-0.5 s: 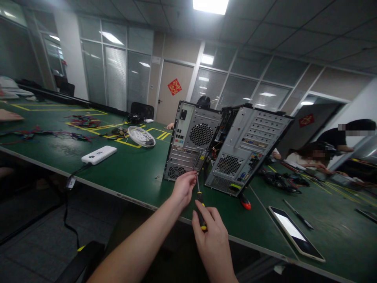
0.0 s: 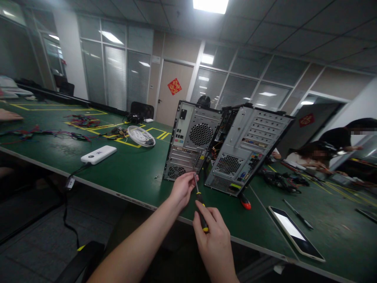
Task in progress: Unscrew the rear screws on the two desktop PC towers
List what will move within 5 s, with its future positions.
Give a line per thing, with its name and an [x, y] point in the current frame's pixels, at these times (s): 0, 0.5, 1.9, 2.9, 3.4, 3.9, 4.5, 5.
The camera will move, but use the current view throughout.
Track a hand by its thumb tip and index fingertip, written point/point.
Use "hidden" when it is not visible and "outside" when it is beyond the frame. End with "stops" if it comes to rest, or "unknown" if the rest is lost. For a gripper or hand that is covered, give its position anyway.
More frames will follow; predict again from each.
black and yellow screwdriver: [200, 202] [201, 203] [196, 203] [168, 193] stops
left hand: [195, 175]/[195, 172] [195, 175]/[195, 172] [188, 173]/[186, 172] [168, 167]/[169, 165] [168, 166]/[169, 165] [169, 166]/[168, 164] [168, 165]/[168, 164] [169, 172]/[169, 171]
right hand: [198, 214]/[195, 202] [200, 215]/[196, 203] [195, 216]/[192, 203] [164, 208]/[161, 193] [164, 207]/[161, 193] [164, 206]/[162, 192] stops

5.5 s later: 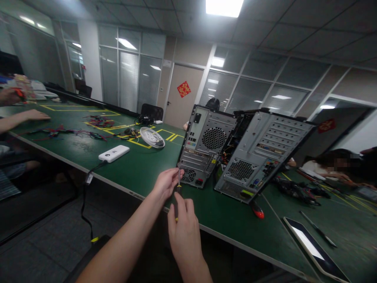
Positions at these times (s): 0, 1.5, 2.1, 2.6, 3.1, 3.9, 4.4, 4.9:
right hand: [174, 206]/[173, 194] [174, 205]/[173, 192] [175, 204]/[174, 191] [175, 203]/[174, 190] [175, 203]/[175, 190] [170, 212]/[173, 196] [171, 215]/[171, 198] [168, 214]/[171, 198]

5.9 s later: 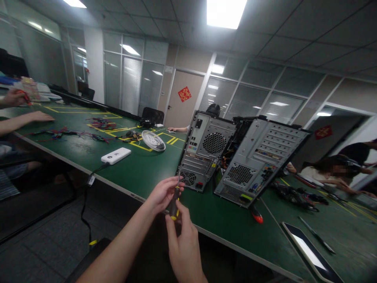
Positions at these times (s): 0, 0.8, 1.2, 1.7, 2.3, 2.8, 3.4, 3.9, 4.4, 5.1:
left hand: [179, 182]/[183, 177] [180, 184]/[183, 177] [180, 183]/[184, 179] [182, 183]/[183, 179] [180, 150]/[183, 150] [181, 159]/[181, 157] stops
right hand: [170, 218]/[172, 201] [174, 221]/[170, 205] [174, 218]/[174, 205] [174, 220]/[168, 203] [173, 216]/[172, 204] [173, 218]/[169, 205] [175, 215]/[171, 202] [169, 212]/[171, 204] [175, 208]/[174, 195] [179, 204]/[176, 193]

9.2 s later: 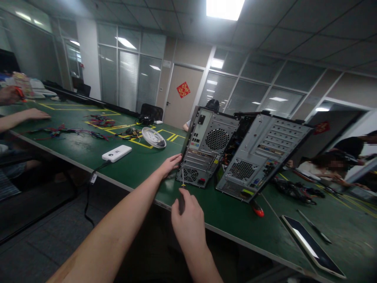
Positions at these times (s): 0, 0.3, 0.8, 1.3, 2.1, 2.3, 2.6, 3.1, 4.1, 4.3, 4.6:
right hand: [180, 200]/[178, 190] [180, 202]/[178, 190] [182, 196]/[179, 187] [183, 193]/[187, 188] unknown

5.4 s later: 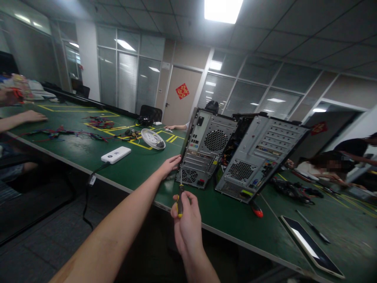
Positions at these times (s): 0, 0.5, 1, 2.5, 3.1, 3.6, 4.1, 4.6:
right hand: [182, 192]/[184, 193] [180, 192]/[178, 197] [182, 192]/[180, 197] [178, 195]/[181, 201] [180, 195]/[181, 202] [183, 193]/[179, 197] [183, 193]/[178, 196] [180, 195]/[182, 202]

